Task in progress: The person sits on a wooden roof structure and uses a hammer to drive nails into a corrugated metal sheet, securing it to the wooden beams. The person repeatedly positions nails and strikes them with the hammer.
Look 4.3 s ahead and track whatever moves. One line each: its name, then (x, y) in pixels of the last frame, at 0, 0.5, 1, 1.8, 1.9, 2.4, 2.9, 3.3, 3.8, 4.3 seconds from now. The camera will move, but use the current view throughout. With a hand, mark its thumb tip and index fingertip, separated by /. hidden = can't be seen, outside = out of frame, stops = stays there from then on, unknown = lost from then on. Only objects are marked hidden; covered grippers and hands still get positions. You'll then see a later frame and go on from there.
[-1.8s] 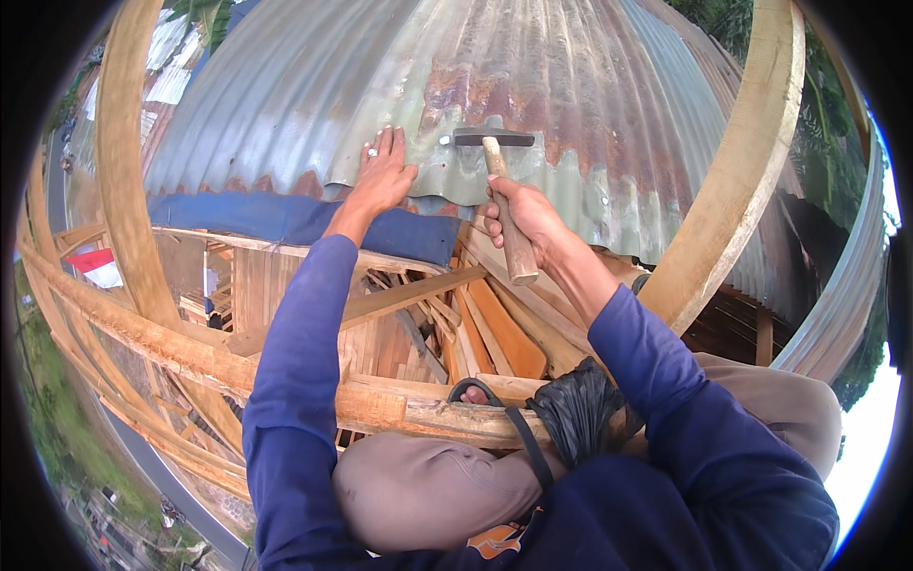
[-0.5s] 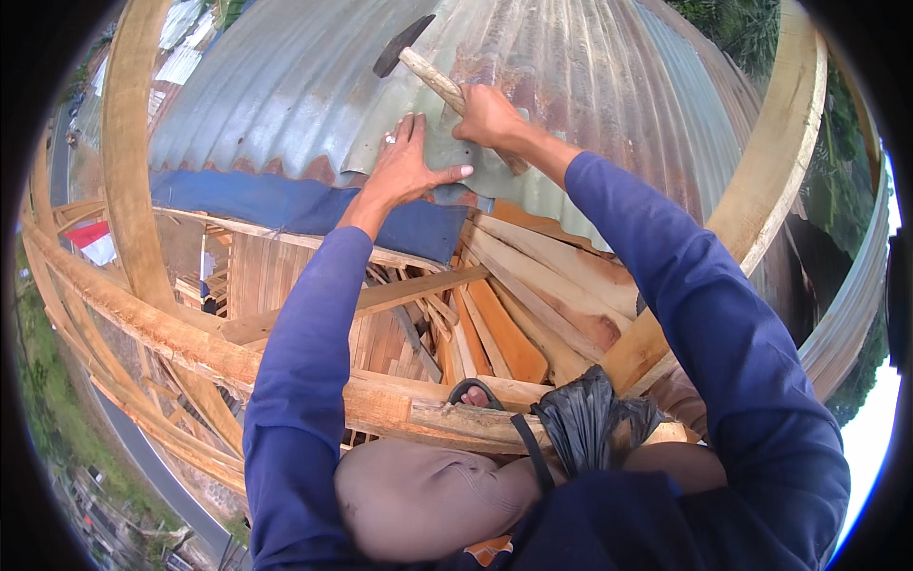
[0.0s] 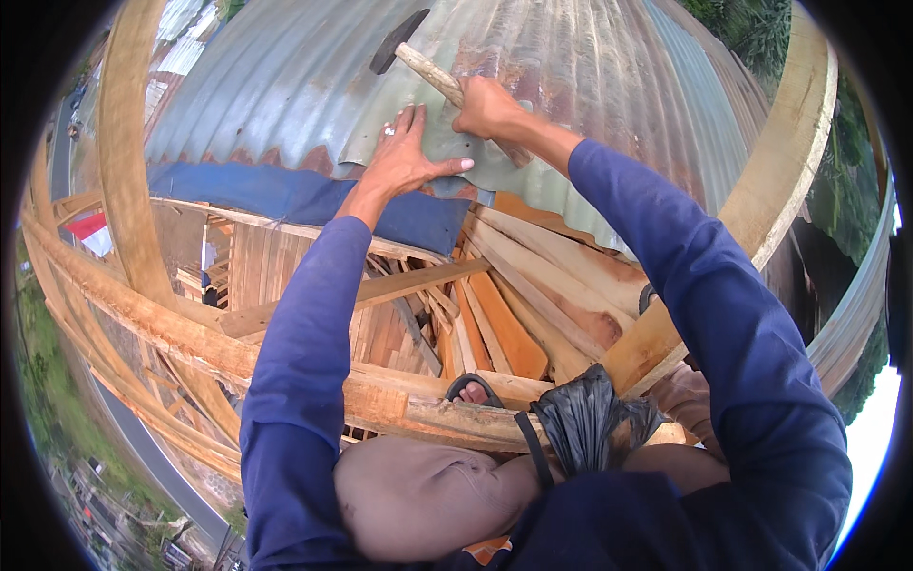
hammer with wooden handle: (437, 79) (438, 75) (441, 73) (446, 88) (444, 89) (442, 82) (455, 78) (445, 87) (448, 88) (441, 76)
left hand: (470, 172)/(414, 107) (468, 181)/(416, 107) (472, 172)/(440, 123) (451, 214)/(442, 129) (447, 208)/(440, 133) (444, 192)/(440, 126) (440, 181)/(447, 123) (438, 182)/(444, 129) (434, 192)/(442, 132) (437, 185)/(444, 125)
right hand: (457, 118)/(462, 99) (455, 123)/(467, 113) (452, 116)/(465, 107) (454, 127)/(465, 120) (452, 129)/(462, 121) (453, 119)/(463, 114) (464, 115)/(476, 118) (461, 122)/(469, 121) (460, 128)/(470, 116) (461, 117)/(471, 105)

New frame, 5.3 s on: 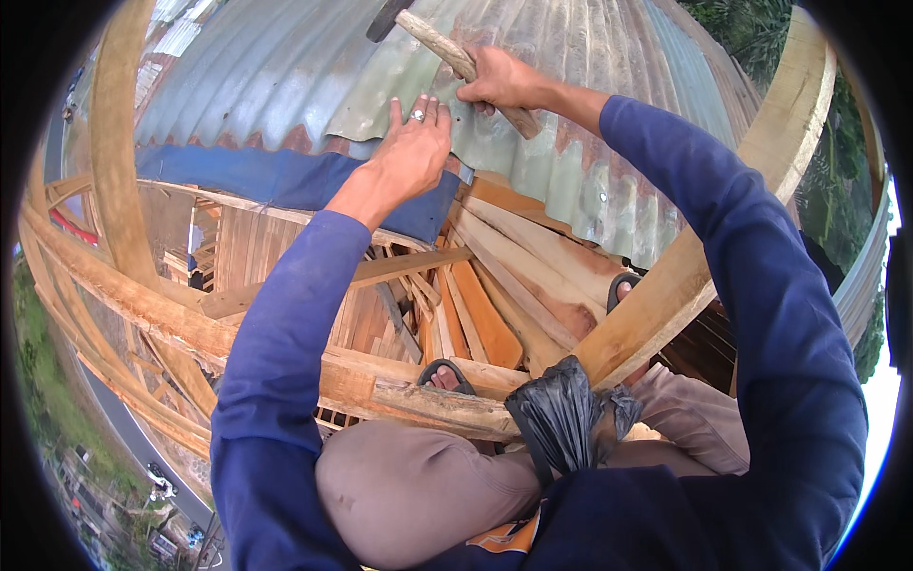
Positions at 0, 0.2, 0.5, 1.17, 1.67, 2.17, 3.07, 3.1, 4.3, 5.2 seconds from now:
hammer with wooden handle: (447, 50) (434, 69) (441, 52) (417, 58) (411, 54) (403, 79) (403, 91) (404, 90) (499, 129) (507, 97)
left hand: (423, 153)/(439, 104) (426, 160)/(434, 113) (430, 151)/(441, 100) (431, 156)/(436, 107) (435, 153)/(441, 106) (428, 168)/(429, 125) (423, 176)/(428, 131) (424, 176)/(428, 131) (414, 174)/(419, 131) (419, 173)/(419, 132)
right hand: (460, 95)/(470, 84) (448, 105)/(458, 83) (462, 94)/(466, 70) (440, 81)/(451, 67) (447, 70)/(448, 57) (435, 90)/(433, 77) (430, 104)/(432, 88) (430, 103)/(433, 87) (489, 136)/(494, 150) (498, 112)/(506, 131)

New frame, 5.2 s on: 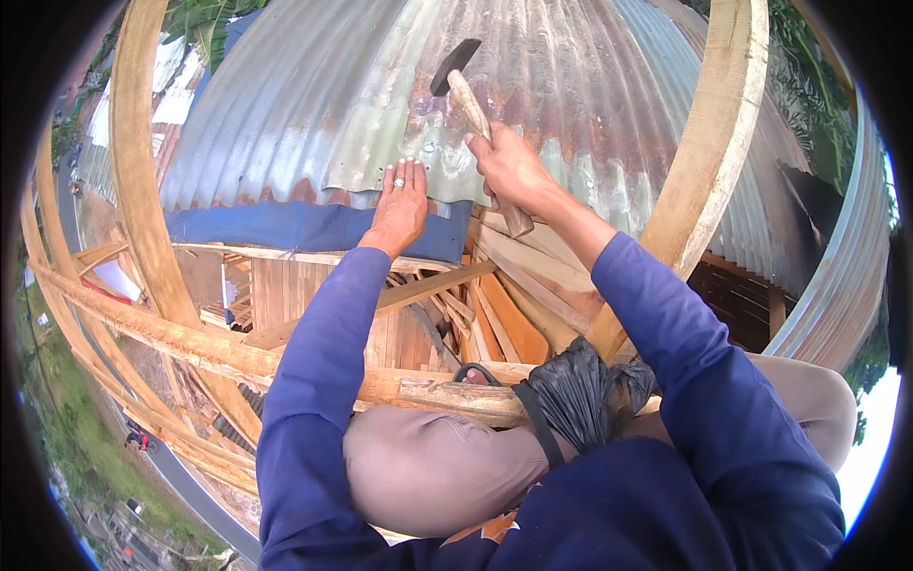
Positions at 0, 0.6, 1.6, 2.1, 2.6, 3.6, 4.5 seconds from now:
hammer with wooden handle: (475, 114) (474, 156) (519, 50) (715, 67) (673, 66) (679, 69) (675, 61)
left hand: (423, 195)/(416, 159) (436, 200)/(430, 165) (402, 167)/(384, 131) (402, 191)/(376, 146) (359, 155)/(318, 137) (385, 201)/(367, 189) (580, 433)/(573, 405)
right hand: (470, 129)/(483, 144) (479, 174)/(491, 176) (543, 74)/(556, 83) (752, 117)/(758, 102) (719, 88)/(717, 59) (720, 86)/(722, 69) (718, 69)/(715, 58)

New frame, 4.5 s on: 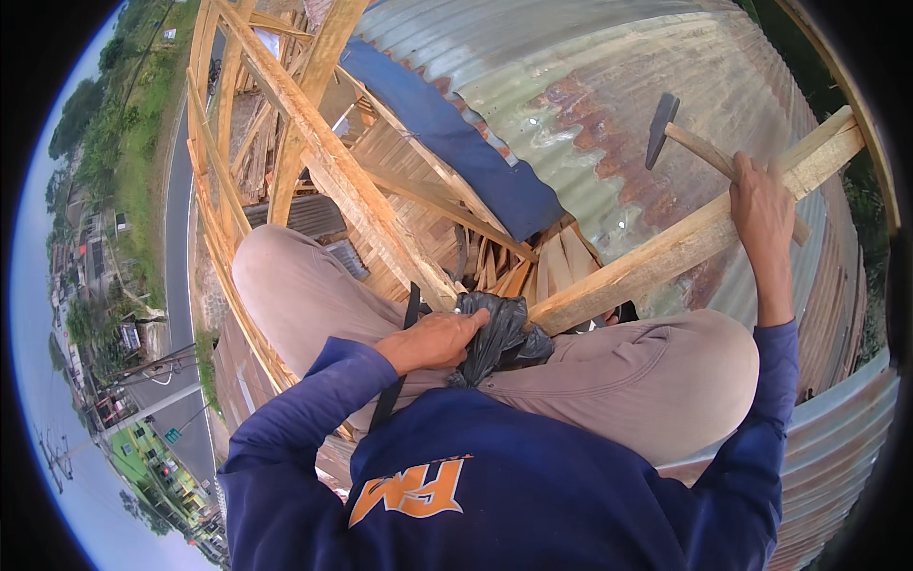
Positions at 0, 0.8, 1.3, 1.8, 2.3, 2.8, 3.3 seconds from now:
left hand: (462, 351)/(475, 328) (493, 339)/(492, 320) (494, 338)/(500, 321) (506, 338)/(512, 323) (496, 343)/(502, 326) (494, 342)/(502, 325) (508, 349)/(524, 334)
right hand: (745, 182)/(746, 171) (734, 174)/(733, 169) (722, 169)/(721, 172) (719, 169)/(718, 167) (723, 176)/(722, 176) (727, 172)/(727, 174) (735, 179)/(735, 174)

